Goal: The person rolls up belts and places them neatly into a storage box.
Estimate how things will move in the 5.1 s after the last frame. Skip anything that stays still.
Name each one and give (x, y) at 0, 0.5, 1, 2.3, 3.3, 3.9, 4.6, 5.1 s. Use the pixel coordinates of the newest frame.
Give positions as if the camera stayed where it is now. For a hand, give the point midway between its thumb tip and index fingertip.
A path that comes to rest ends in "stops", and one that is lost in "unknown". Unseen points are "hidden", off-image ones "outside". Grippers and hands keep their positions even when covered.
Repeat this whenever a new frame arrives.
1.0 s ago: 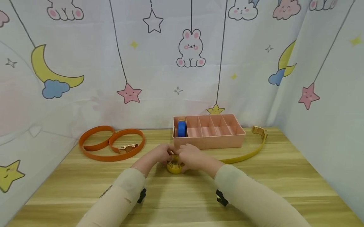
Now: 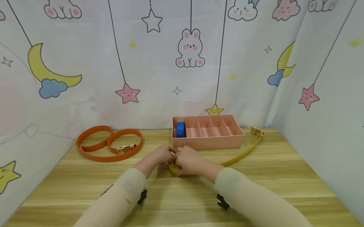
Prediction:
yellow belt: (174, 168) (175, 169) (174, 169) (175, 169) (176, 170) (178, 169) (177, 170) (180, 171)
right hand: (176, 171) (180, 170) (177, 170) (180, 172) (178, 172) (183, 172) (179, 173) (186, 173)

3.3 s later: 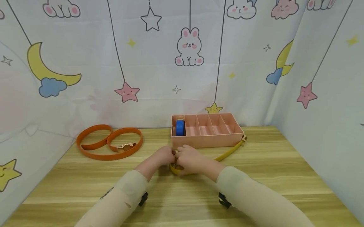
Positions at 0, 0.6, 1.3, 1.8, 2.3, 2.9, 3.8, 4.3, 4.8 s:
right hand: (178, 170) (182, 170) (178, 171) (185, 171) (182, 172) (180, 176) (179, 173) (177, 172) (180, 171)

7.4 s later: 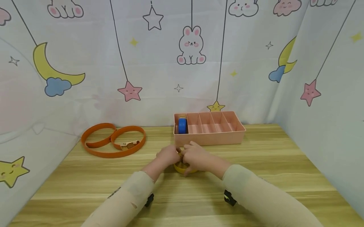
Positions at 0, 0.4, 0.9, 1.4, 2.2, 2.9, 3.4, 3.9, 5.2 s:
yellow belt: (181, 166) (183, 167) (181, 168) (184, 166) (192, 162) (189, 139) (185, 126) (188, 124) (195, 123)
left hand: (177, 155) (179, 155) (180, 155) (178, 157) (183, 160) (182, 144) (180, 133) (182, 130) (194, 129)
right hand: (184, 170) (187, 170) (187, 171) (187, 171) (192, 164) (195, 128) (212, 132) (212, 136) (213, 138)

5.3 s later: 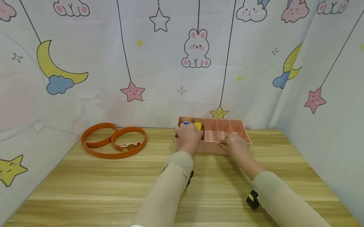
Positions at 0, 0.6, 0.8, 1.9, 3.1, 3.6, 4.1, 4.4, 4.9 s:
orange belt: (113, 141) (113, 141) (113, 141) (113, 141) (114, 141) (116, 141) (126, 145) (134, 149) (144, 157)
left hand: (196, 133) (197, 134) (197, 134) (191, 132) (140, 145) (132, 149) (140, 156) (146, 161) (160, 167)
right hand: (215, 143) (215, 143) (215, 143) (217, 141) (206, 156) (202, 166) (200, 168) (197, 169) (185, 170)

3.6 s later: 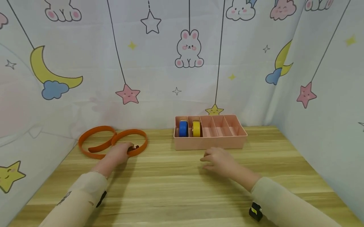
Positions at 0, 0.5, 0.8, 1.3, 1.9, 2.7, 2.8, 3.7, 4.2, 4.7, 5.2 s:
orange belt: (113, 143) (123, 147) (131, 150) (141, 158) (155, 161) (171, 161) (173, 161) (192, 173) (198, 172) (203, 171) (204, 174)
left hand: (129, 150) (138, 157) (143, 161) (157, 167) (178, 169) (199, 167) (198, 166) (167, 169) (151, 165) (144, 165) (149, 166)
right hand: (198, 164) (197, 166) (194, 167) (182, 169) (183, 174) (207, 173) (212, 173) (236, 173) (246, 170) (257, 167) (249, 169)

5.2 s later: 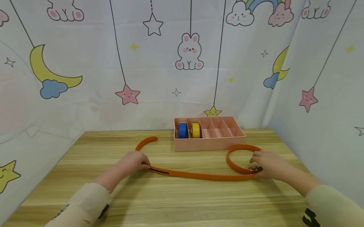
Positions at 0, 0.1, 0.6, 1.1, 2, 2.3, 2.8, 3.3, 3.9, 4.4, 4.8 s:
orange belt: (204, 175) (204, 176) (212, 174) (225, 166) (231, 167) stops
left hand: (148, 167) (150, 168) (156, 172) (166, 177) (165, 155) (159, 147) (161, 146) (154, 152) (154, 162) (149, 160) (152, 162)
right hand: (247, 170) (243, 170) (220, 170) (196, 171) (184, 177) stops

